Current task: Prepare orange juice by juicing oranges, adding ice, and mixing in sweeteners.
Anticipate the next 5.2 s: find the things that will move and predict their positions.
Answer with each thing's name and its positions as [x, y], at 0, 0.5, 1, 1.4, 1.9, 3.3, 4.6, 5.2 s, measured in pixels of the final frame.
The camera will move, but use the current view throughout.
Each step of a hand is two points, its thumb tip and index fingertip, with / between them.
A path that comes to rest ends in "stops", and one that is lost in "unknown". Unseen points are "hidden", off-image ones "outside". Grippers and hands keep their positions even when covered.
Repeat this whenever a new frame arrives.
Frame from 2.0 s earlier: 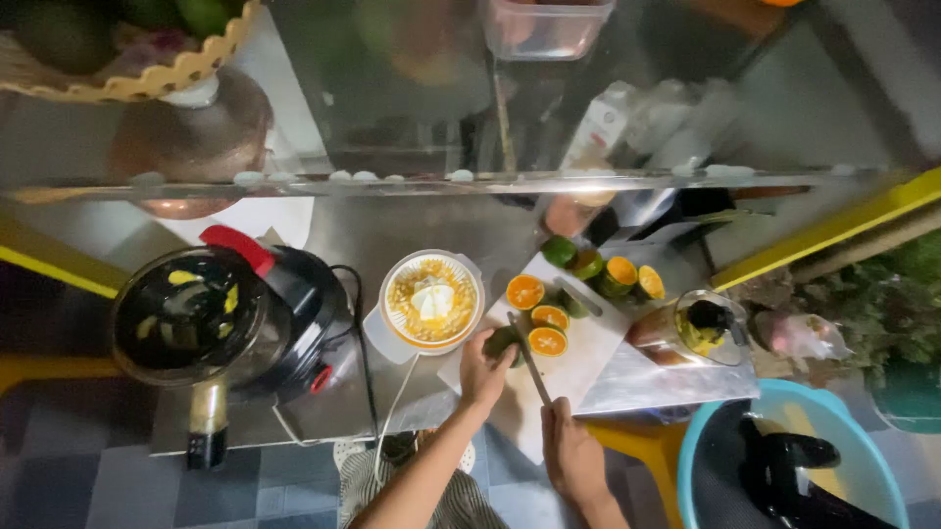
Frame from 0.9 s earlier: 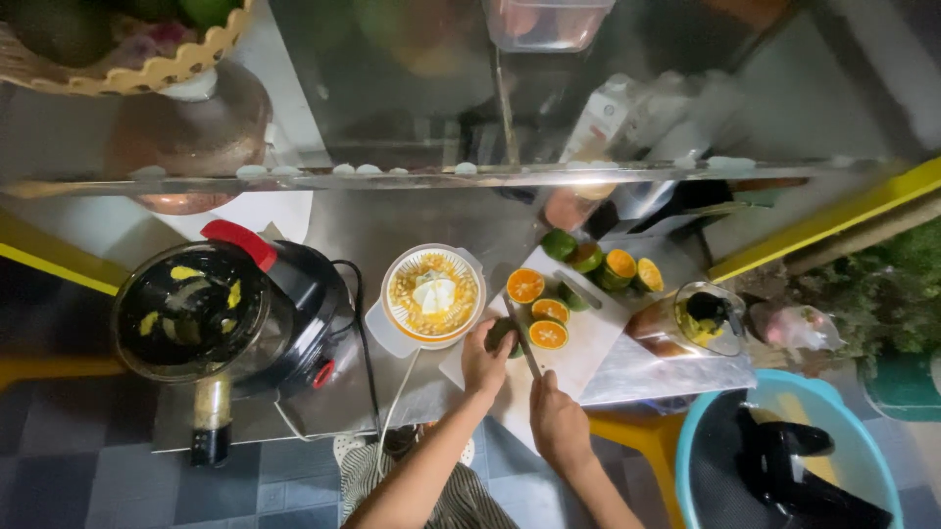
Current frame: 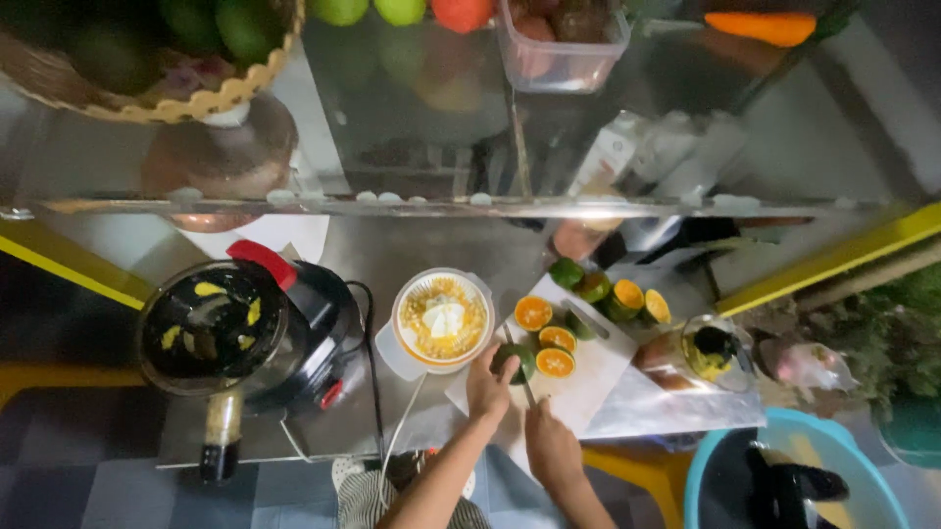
green-skinned orange half: [513, 361] [511, 358] [512, 359] [509, 361] [523, 358] [437, 299] stops
green-skinned orange half: hidden hidden hidden hidden [504, 365] hidden [510, 344] [510, 344]
left hand: [516, 360]/[497, 345] [513, 350]/[502, 340] [515, 352]/[506, 347] [511, 353]/[500, 345] [503, 353]/[495, 347] [452, 356]/[394, 282] [450, 364]/[396, 287] [445, 363]/[398, 285]
right hand: [528, 412]/[539, 413] [524, 405]/[533, 404] [522, 400]/[532, 398] [529, 430]/[539, 420] [522, 414]/[531, 413] [422, 320]/[447, 282] [430, 286]/[455, 286] [426, 285]/[451, 281]

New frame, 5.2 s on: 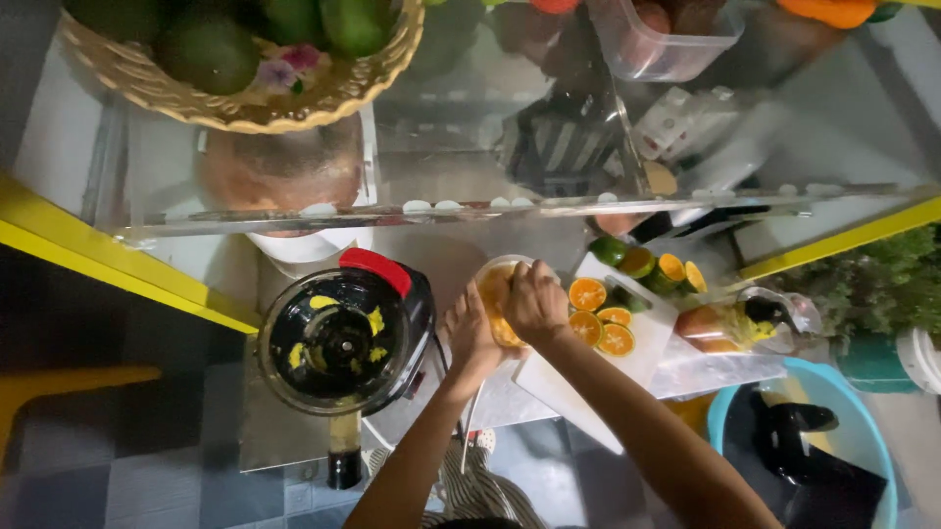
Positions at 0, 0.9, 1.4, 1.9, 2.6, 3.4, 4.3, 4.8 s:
green-skinned orange half: [516, 295] [508, 299] [510, 299] [506, 293] [503, 295] [504, 294] [564, 297] [641, 332]
left hand: [525, 356]/[470, 281] [520, 357]/[467, 284] [518, 354]/[466, 279] [520, 354]/[468, 278] [512, 351]/[465, 280] [513, 355]/[464, 280] [510, 354]/[469, 289] [473, 322]/[470, 286]
right hand: [504, 282]/[523, 275] [501, 296]/[515, 278] [501, 295]/[514, 285] [492, 285]/[501, 288] [492, 295]/[508, 294] [492, 293]/[505, 295] [555, 282]/[566, 273] [614, 319]/[637, 310]

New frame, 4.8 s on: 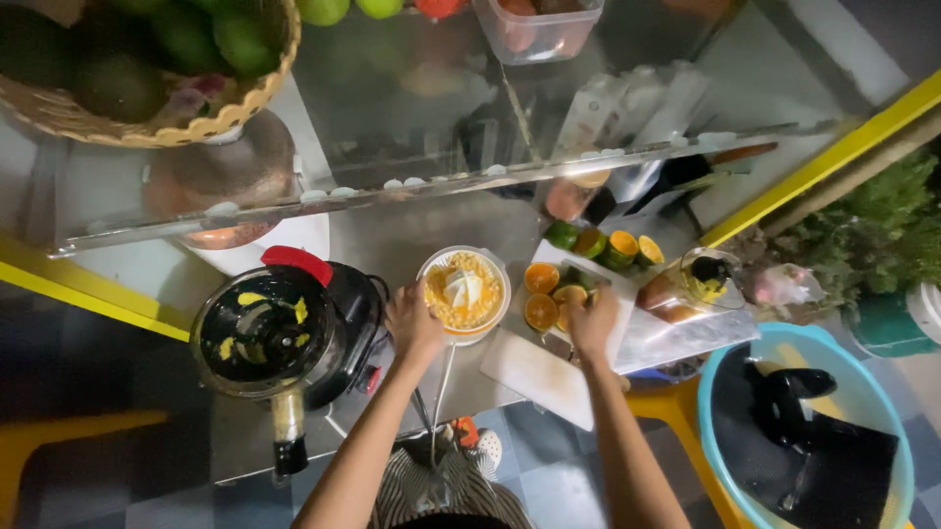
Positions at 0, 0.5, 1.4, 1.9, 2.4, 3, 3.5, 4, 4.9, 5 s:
white juicer strainer with reamer cone: [463, 289] [464, 291] [450, 273] [455, 269] [456, 279] [596, 304] [554, 351] [549, 358] stops
translucent juicer jug with handle: [463, 298] [463, 298] [450, 314] [454, 312] [452, 316] [459, 299] [459, 299] [462, 297] [465, 296] [468, 292]
left hand: [432, 311]/[424, 276] [430, 308]/[418, 273] [432, 309]/[423, 280] [435, 311]/[420, 274] [446, 322]/[413, 280] [526, 351]/[523, 310] [524, 353]/[520, 310] [430, 356]/[419, 320] [443, 373]/[440, 355] [440, 366]/[433, 346]
right hand: [571, 292]/[593, 281] [452, 300]/[468, 261] [438, 294]/[458, 254] [441, 293]/[464, 253] [445, 296]/[475, 246] [583, 314]/[626, 279] [540, 366]/[577, 321] [480, 338]/[471, 352] [471, 329]/[480, 338] [480, 330]/[480, 333]

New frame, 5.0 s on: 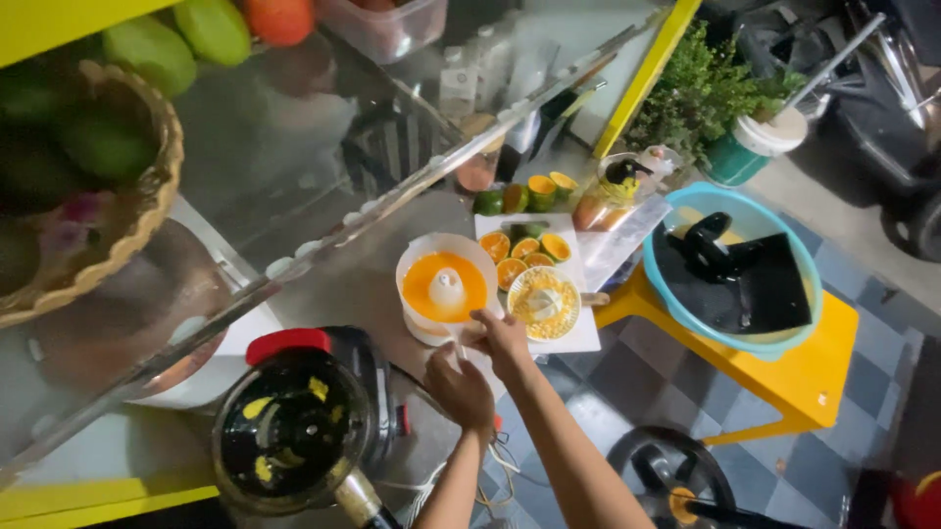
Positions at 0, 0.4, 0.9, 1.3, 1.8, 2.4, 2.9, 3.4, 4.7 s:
translucent juicer jug with handle: [445, 287] [515, 275] [678, 434] outside outside hidden hidden hidden hidden
left hand: [463, 361]/[447, 348] [477, 311]/[458, 292] [639, 370]/[633, 350] outside/[823, 528] outside unknown
right hand: [477, 312]/[476, 315] [562, 306]/[555, 307] [733, 493]/[729, 490] outside outside unknown

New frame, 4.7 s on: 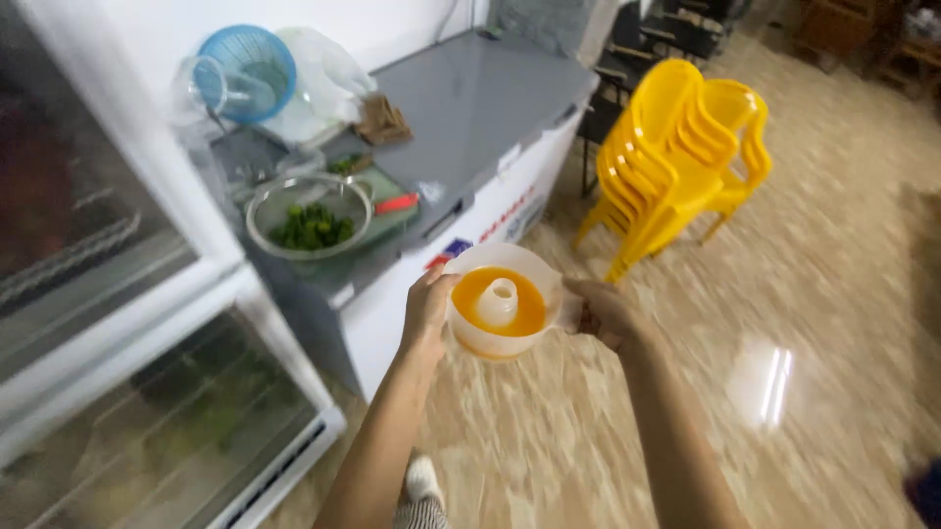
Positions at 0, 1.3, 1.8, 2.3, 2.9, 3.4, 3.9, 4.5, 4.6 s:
translucent juicer jug with handle: [498, 300] [423, 132] [422, 113] hidden hidden hidden hidden hidden hidden
left hand: [455, 278]/[446, 265] [394, 141]/[381, 150] [446, 104]/[441, 100] [694, 202]/[692, 206] outside unknown
right hand: [570, 278]/[563, 290] [452, 128]/[451, 140] [480, 132]/[482, 134] [702, 212]/[705, 217] outside unknown

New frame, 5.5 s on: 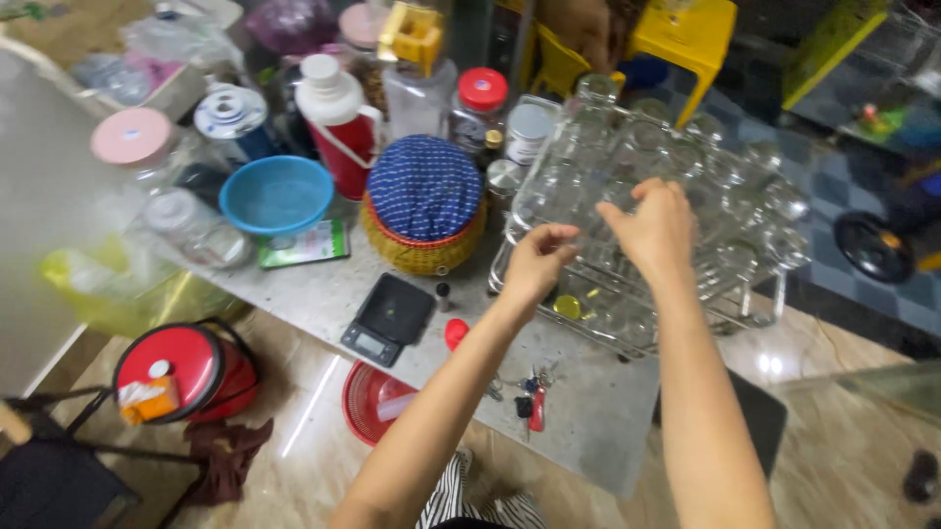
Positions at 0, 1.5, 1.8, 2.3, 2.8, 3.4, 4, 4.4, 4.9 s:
left hand: [573, 251]/[574, 233] [734, 322]/[750, 312] [826, 384]/[842, 371] outside outside outside outside outside outside
right hand: [604, 209]/[640, 198] [765, 316]/[768, 330] [868, 392]/[862, 405] outside outside outside outside outside outside

